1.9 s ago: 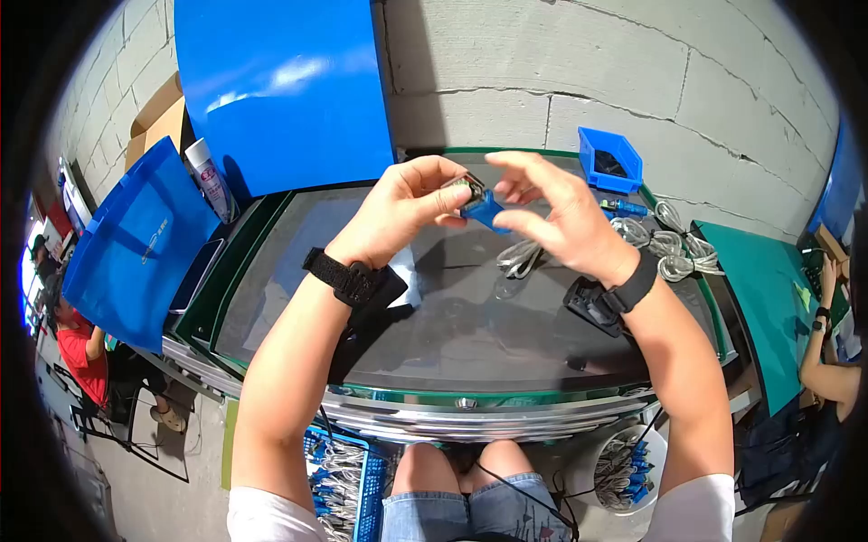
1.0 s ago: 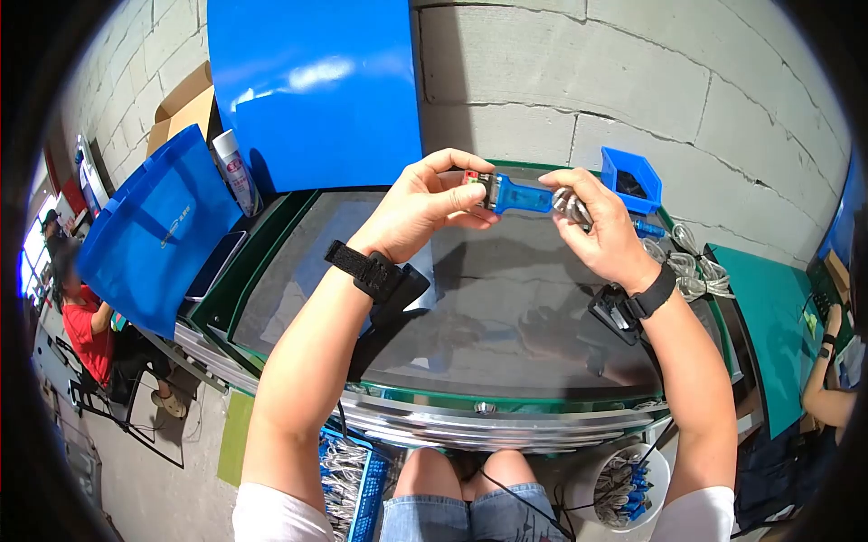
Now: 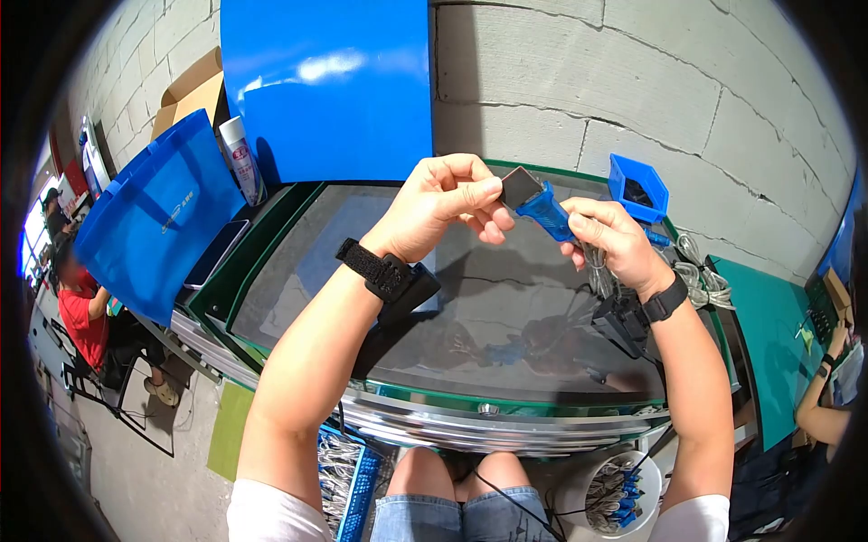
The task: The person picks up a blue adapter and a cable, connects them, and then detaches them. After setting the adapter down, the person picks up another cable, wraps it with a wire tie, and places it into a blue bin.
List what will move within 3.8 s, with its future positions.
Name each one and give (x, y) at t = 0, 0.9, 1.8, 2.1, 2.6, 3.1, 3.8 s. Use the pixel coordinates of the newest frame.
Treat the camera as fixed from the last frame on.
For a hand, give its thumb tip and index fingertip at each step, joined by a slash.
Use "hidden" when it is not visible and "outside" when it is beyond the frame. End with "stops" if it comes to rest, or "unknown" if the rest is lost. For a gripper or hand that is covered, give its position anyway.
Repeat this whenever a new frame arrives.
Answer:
small green and black terminal board: (519, 187) (523, 188) (522, 204) (511, 189) (504, 199) (501, 197) (502, 187)
left hand: (498, 180)/(495, 194) (499, 185)/(505, 189) (507, 204)/(525, 176) (512, 200)/(515, 176) (511, 209)/(507, 194) (507, 203)/(503, 191) (499, 177)/(506, 164)
right hand: (570, 215)/(550, 228) (570, 219)/(548, 218) (557, 232)/(559, 198) (560, 223)/(559, 187) (551, 233)/(550, 199) (550, 232)/(550, 200) (558, 228)/(555, 191)

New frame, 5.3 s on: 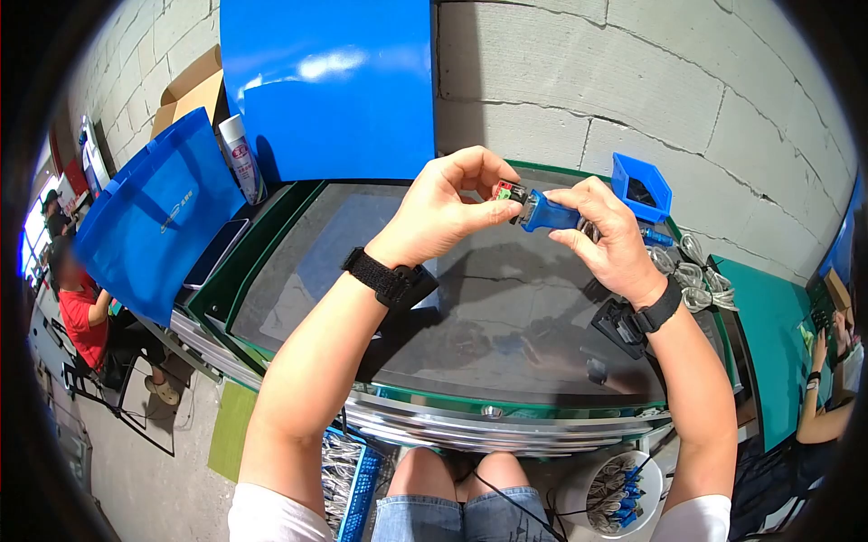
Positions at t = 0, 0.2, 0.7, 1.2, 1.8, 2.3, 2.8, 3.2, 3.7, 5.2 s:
blue adapter with coiled silver cable: (555, 215) (551, 217) (551, 214) (527, 194) (543, 232) (539, 232) (537, 234) (539, 234) (531, 236) (525, 233)
small green and black terminal board: (511, 196) (508, 199) (507, 191) (461, 153) (428, 167) (429, 161) (429, 161) (430, 164) (432, 156) (423, 149)
left hand: (519, 212)/(514, 184) (518, 215)/(510, 190) (520, 204)/(516, 181) (486, 157)/(480, 159) (539, 220)/(534, 189) (535, 217)/(529, 200) (517, 210)/(522, 195) (524, 211)/(529, 197) (541, 217)/(532, 203) (534, 201)/(522, 196)
right hand: (557, 236)/(551, 198) (555, 237)/(549, 201) (553, 236)/(551, 196) (556, 234)/(559, 190) (538, 242)/(539, 182) (534, 248)/(541, 199) (555, 237)/(555, 191) (562, 235)/(547, 196) (550, 240)/(543, 201) (541, 249)/(540, 192)

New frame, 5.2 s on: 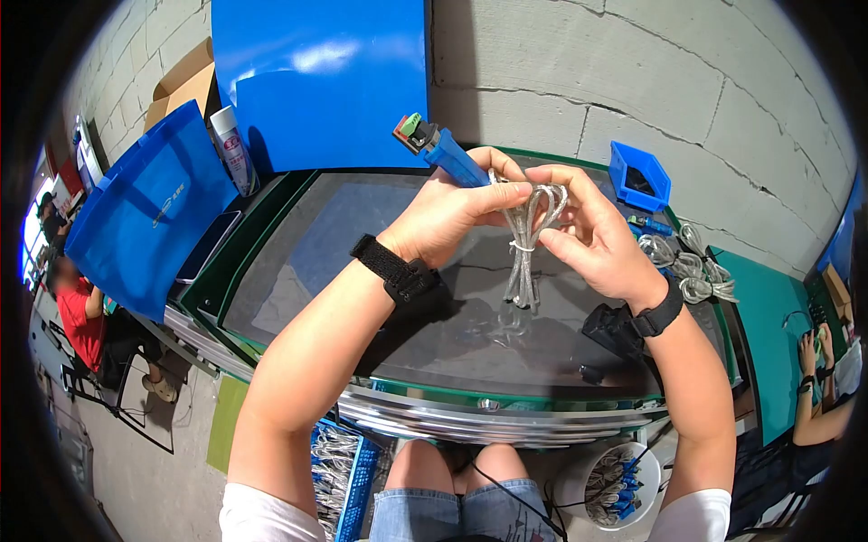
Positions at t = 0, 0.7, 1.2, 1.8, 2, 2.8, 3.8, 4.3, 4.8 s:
blue adapter with coiled silver cable: (522, 220) (520, 223) (518, 206) (523, 196) (523, 203) (448, 154) (443, 156) (443, 155) (470, 168)
small green and black terminal board: (415, 133) (423, 135) (444, 136) (407, 142) (389, 143) (332, 216) (339, 244) (333, 234) (338, 228)
left hand: (531, 185)/(519, 181) (526, 200)/(525, 182) (546, 225)/(529, 186) (543, 212)/(534, 183) (549, 240)/(541, 230) (522, 192)/(512, 178) (521, 177)/(517, 175) (523, 182)/(516, 184) (537, 226)/(521, 204)
right hand: (539, 235)/(537, 176) (541, 226)/(536, 183) (546, 228)/(539, 184) (559, 204)/(554, 171) (564, 192)/(565, 159) (532, 231)/(545, 241) (539, 218)/(541, 219) (533, 232)/(546, 221) (544, 226)/(532, 195)

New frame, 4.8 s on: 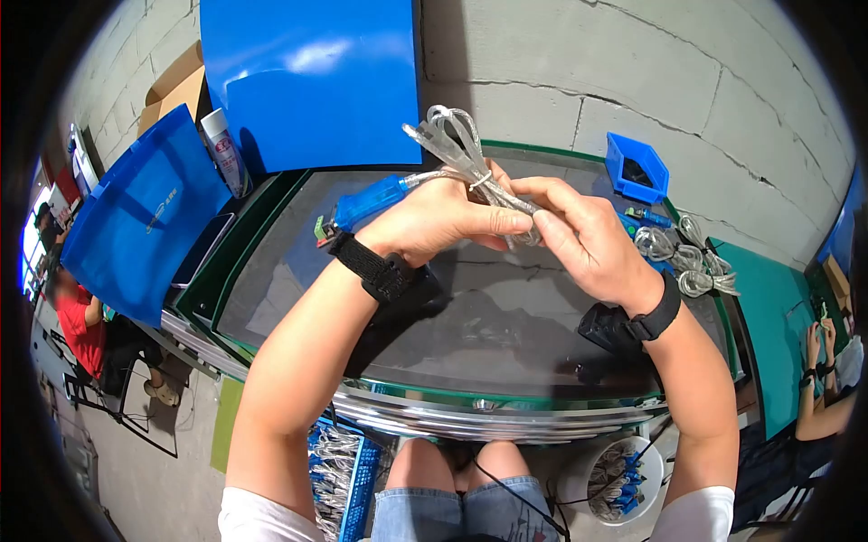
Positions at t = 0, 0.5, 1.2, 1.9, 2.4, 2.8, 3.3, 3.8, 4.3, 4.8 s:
blue adapter with coiled silver cable: (458, 163) (462, 166) (466, 172) (465, 167) (470, 166) (453, 151) (227, 375) (296, 462) (333, 449) (392, 479)
small green and black terminal board: (324, 229) (346, 200) (348, 220) (351, 216) (342, 204) (321, 200) (160, 427) hidden hidden hidden
left hand: (530, 221)/(513, 199) (525, 220)/(515, 198) (531, 224)/(516, 198) (523, 216)/(517, 192) (520, 186)/(520, 203) (494, 157)/(506, 169) (267, 371)/(267, 359) (304, 461)/(299, 465) (347, 457)/(342, 458) (223, 336)/(223, 320)
right hand: (537, 221)/(524, 189) (538, 237)/(510, 196) (543, 247)/(519, 207) (540, 233)/(525, 212) (530, 238)/(521, 222) (524, 253)/(521, 215) (536, 249)/(522, 223) (531, 242)/(518, 227) (533, 241)/(524, 229) (532, 259)/(532, 249)

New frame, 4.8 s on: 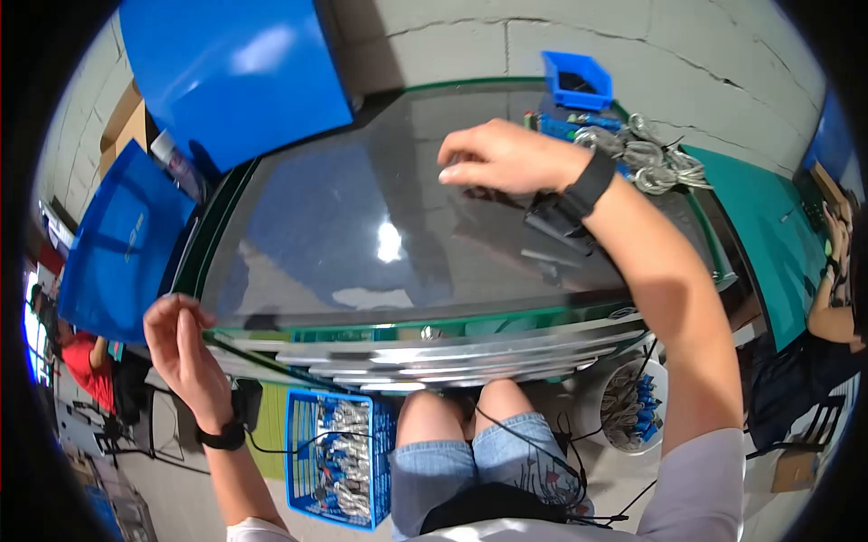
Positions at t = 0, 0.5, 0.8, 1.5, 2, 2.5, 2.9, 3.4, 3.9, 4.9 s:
blue adapter with coiled silver cable: (604, 123) (604, 123) (601, 117) (596, 100) (411, 79) (432, 86) (417, 115) (423, 109) (431, 111) (432, 103)
small green and black terminal board: (576, 118) (576, 118) (576, 116) (573, 110) (378, 98) (386, 95) (379, 102) (395, 94) (405, 114) (392, 111)
left hand: (181, 314)/(179, 301) (409, 98)/(412, 94) (380, 106)/(382, 103) (378, 108)/(378, 105) (366, 90)/(372, 83) (374, 97)/(374, 73) (342, 73)/(363, 106) (334, 82)/(354, 100) (347, 109)/(378, 76) (363, 111)/(373, 82)
right hand: (448, 176)/(452, 169) (476, 102)/(479, 95) (509, 53)/(507, 44) (642, 107)/(643, 94) (479, 81)/(466, 59) (450, 99)/(436, 71) (426, 123)/(428, 120) (428, 109)/(423, 129) (432, 130)/(421, 103) (440, 115)/(413, 77)

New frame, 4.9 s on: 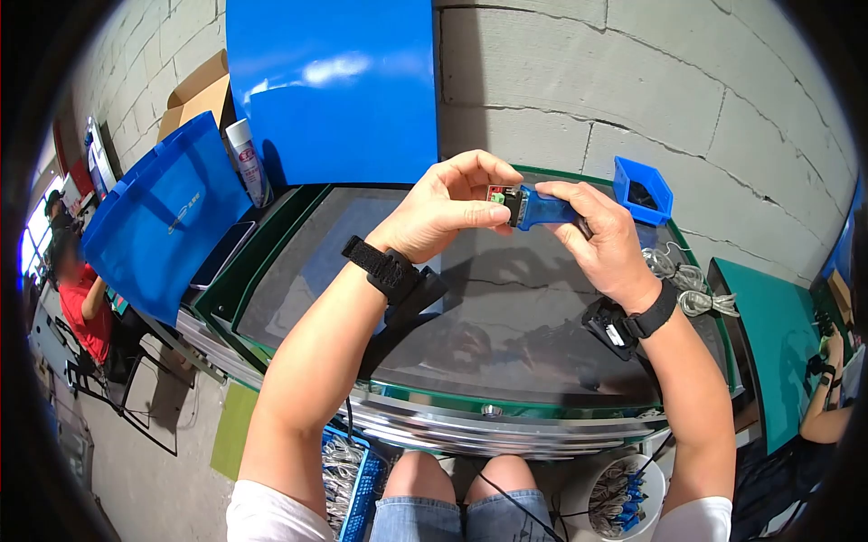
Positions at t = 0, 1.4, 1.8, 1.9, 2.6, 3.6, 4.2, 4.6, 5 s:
blue adapter with coiled silver cable: (548, 210) (550, 223) (548, 206) (542, 209) (537, 216) (535, 218) (532, 217) stops
small green and black terminal board: (505, 202) (517, 219) (510, 188) (504, 193) (497, 204) stops
left hand: (513, 213)/(513, 180) (509, 242)/(525, 197) (511, 198)/(512, 177) (513, 200)/(512, 185) (511, 203)/(506, 197) (503, 203)/(499, 199) (501, 199)/(499, 201) (502, 202)/(499, 200) (494, 193)/(494, 195)
right hand: (556, 225)/(547, 187) (542, 242)/(547, 217) (544, 229)/(549, 195) (542, 232)/(545, 197) (541, 237)/(542, 204) (537, 237)/(540, 212) stops

